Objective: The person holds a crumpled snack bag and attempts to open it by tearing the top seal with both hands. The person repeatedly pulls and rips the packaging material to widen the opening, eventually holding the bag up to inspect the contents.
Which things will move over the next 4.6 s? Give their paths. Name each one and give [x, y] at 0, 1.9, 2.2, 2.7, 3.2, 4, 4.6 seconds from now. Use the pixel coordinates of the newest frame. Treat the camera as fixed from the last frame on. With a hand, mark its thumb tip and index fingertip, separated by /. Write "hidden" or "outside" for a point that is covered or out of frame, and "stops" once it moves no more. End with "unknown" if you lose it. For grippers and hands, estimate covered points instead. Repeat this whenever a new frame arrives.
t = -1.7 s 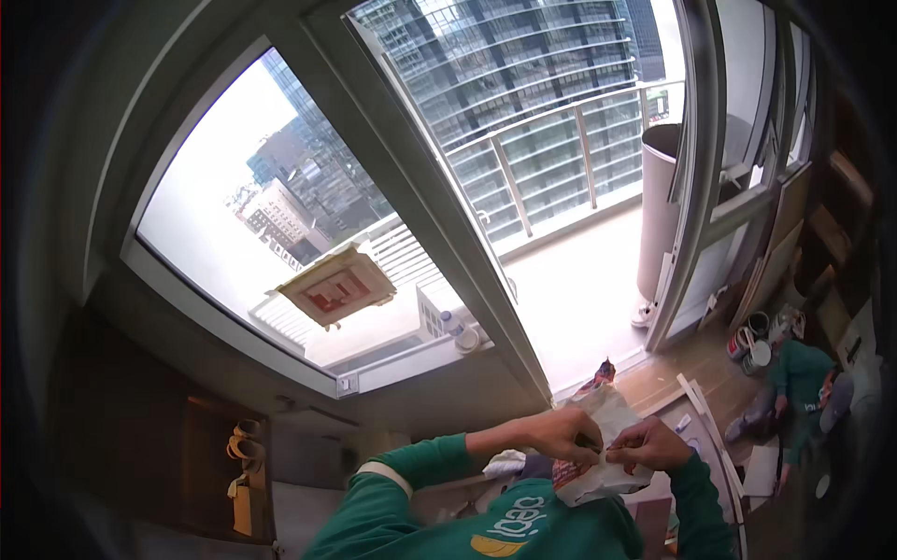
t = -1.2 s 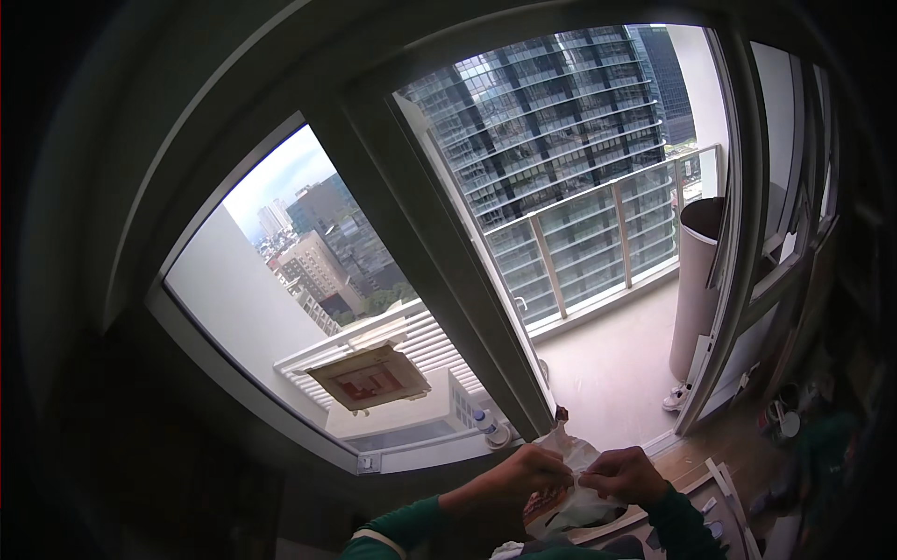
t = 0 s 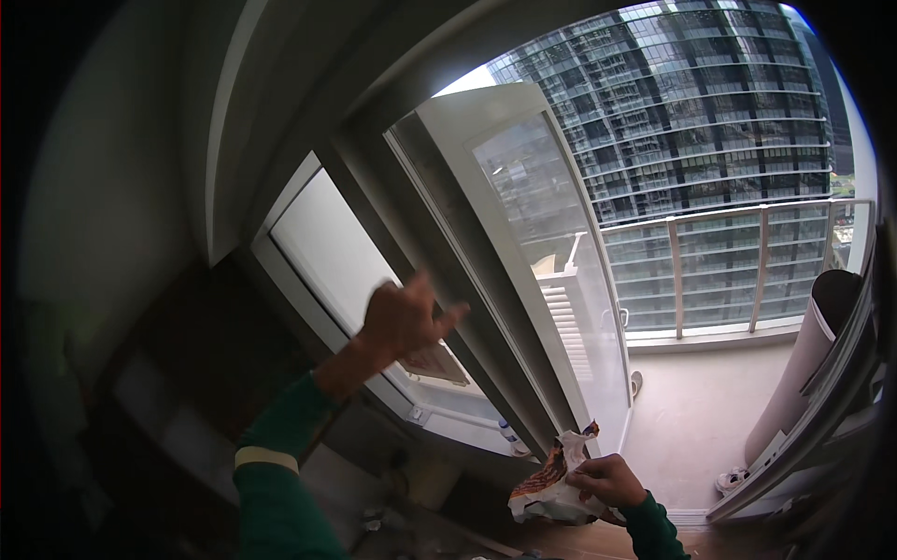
crumpled printed snack bag: [556, 483] [532, 428] [499, 463] [488, 489] [481, 489] [475, 489] [483, 492]
left hand: [445, 301]/[419, 275] [416, 436]/[433, 415] [483, 434]/[504, 415] [496, 465]/[501, 461] [494, 459]/[499, 458] [488, 466]/[494, 462] [488, 462]/[490, 459]
right hand: [571, 479]/[571, 481] [544, 422]/[548, 418] [516, 453]/[518, 448] [506, 465]/[512, 472] [511, 461]/[507, 468] [500, 465]/[504, 471] [523, 461]/[522, 467]

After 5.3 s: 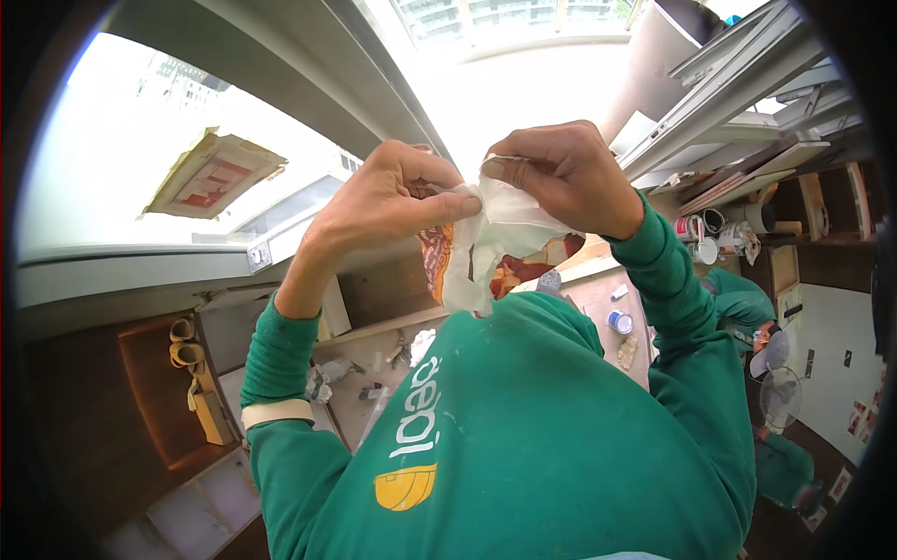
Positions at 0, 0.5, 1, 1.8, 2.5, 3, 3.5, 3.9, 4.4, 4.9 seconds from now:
crumpled printed snack bag: [491, 238] [482, 234] [463, 195] [478, 248] [502, 237] [496, 246] [486, 234] [489, 235] [487, 231] [449, 199]
left hand: [467, 206]/[457, 205] [465, 216]/[483, 200] [446, 237]/[465, 216] [479, 235]/[481, 226] [491, 226]/[484, 219] [492, 222]/[491, 218] [452, 191]/[460, 196] [487, 222]/[483, 223] [466, 208]/[468, 214] [438, 201]/[438, 199]
right hand: [501, 167]/[494, 164] [510, 225]/[491, 199] [514, 212]/[512, 221] [505, 235]/[504, 239] [529, 220]/[512, 223] [515, 224]/[513, 221] [528, 208]/[516, 212] [520, 207]/[515, 208] [528, 196]/[520, 198] [510, 174]/[504, 166]

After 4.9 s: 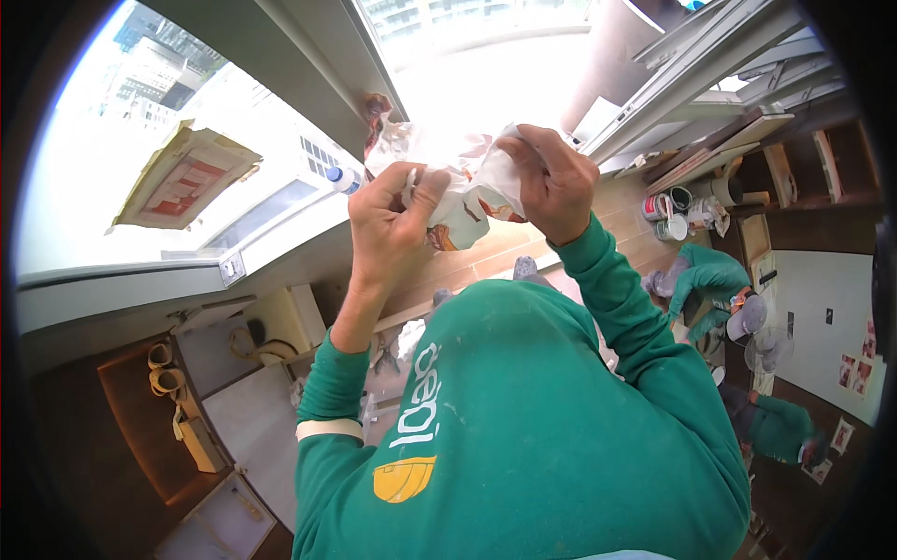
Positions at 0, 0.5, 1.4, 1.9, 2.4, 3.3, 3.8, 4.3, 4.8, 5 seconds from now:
crumpled printed snack bag: [451, 175] [467, 170] [488, 175] [473, 186] [453, 189] [471, 219] [474, 206] [477, 218] [471, 207] [466, 209]
left hand: [440, 178]/[438, 176] [456, 205]/[462, 194] [514, 237]/[520, 240] [480, 222]/[483, 221] [462, 213]/[464, 214] [463, 207]/[464, 190] [491, 215]/[487, 206] [485, 228]/[489, 212] [488, 231]/[484, 205] [478, 232]/[475, 208]
right hand: [512, 147]/[506, 139] [485, 185]/[506, 198] [547, 247]/[534, 232] [536, 236]/[532, 217] [522, 212]/[527, 178] [500, 234]/[508, 210] [512, 215]/[509, 202] [514, 216]/[505, 215] [500, 199]/[495, 205] [507, 192]/[497, 200]

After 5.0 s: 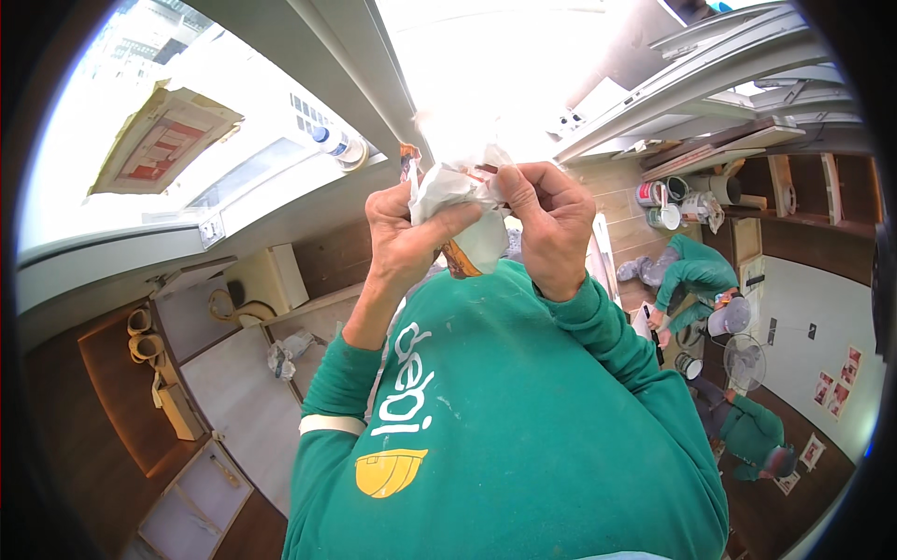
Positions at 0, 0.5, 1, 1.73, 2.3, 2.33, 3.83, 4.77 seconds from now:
crumpled printed snack bag: [460, 185] [442, 177] [441, 176] [439, 180] [436, 189] [436, 189] [441, 177] [490, 151]
left hand: [472, 211]/[471, 184] [479, 211]/[471, 185] [467, 205]/[461, 176] [441, 209]/[432, 179] [432, 218]/[429, 177] [432, 219]/[429, 178] [381, 172]/[385, 143] [443, 189]/[467, 123]
right hand: [508, 170]/[496, 177] [484, 176]/[475, 169] [497, 164]/[483, 165] [486, 153]/[478, 156] [494, 148]/[484, 161] [496, 147]/[486, 160] [551, 125]/[550, 127] [577, 122]/[576, 103]

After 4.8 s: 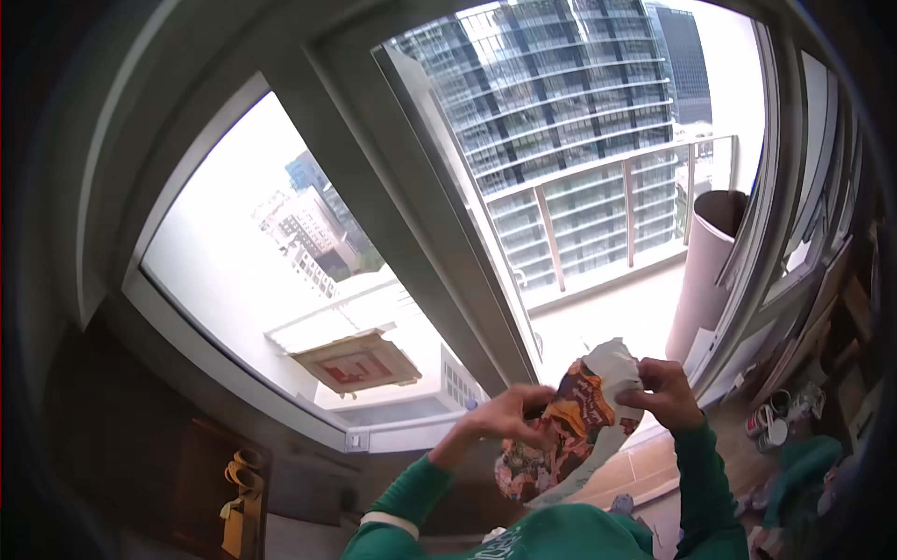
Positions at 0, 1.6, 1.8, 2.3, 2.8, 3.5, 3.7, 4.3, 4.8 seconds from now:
crumpled printed snack bag: [572, 423] [292, 293] [274, 321] [377, 217] [377, 219] [476, 292] [492, 325] [489, 386] [509, 391]
left hand: [544, 445]/[562, 407] [211, 133]/[204, 120] [214, 147]/[211, 136] [294, 35]/[275, 35] [351, 98]/[333, 66] [382, 313]/[384, 288] [402, 335]/[398, 317] [448, 385]/[447, 367] [402, 375]/[407, 371]
right hand: [619, 397]/[621, 384] [284, 106]/[313, 43] [378, 136]/[361, 105] [417, 96]/[423, 106] [382, 86]/[387, 95] [538, 182]/[527, 184] [580, 234]/[575, 233] [506, 325]/[506, 320] [537, 306]/[540, 306]

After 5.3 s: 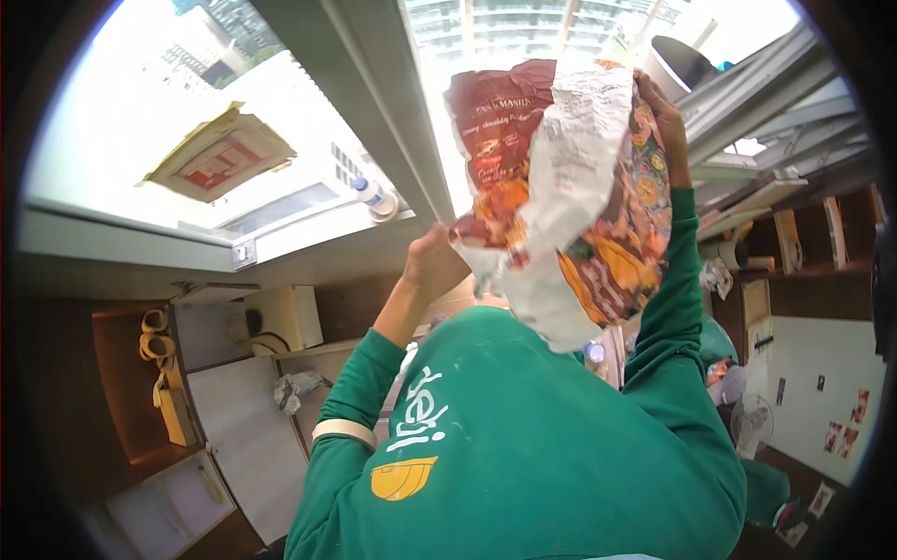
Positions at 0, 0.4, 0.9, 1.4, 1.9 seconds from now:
crumpled printed snack bag: [561, 196] [550, 214] [522, 224] [534, 215] [519, 226]
left hand: [437, 224]/[482, 216] [425, 188]/[480, 168] [511, 210]/[527, 205] [522, 227]/[540, 215] [519, 187]/[522, 177]
right hand: [643, 76]/[622, 72] [660, 185]/[647, 183] [631, 226]/[639, 204] [561, 240]/[582, 154] [583, 226]/[598, 220]

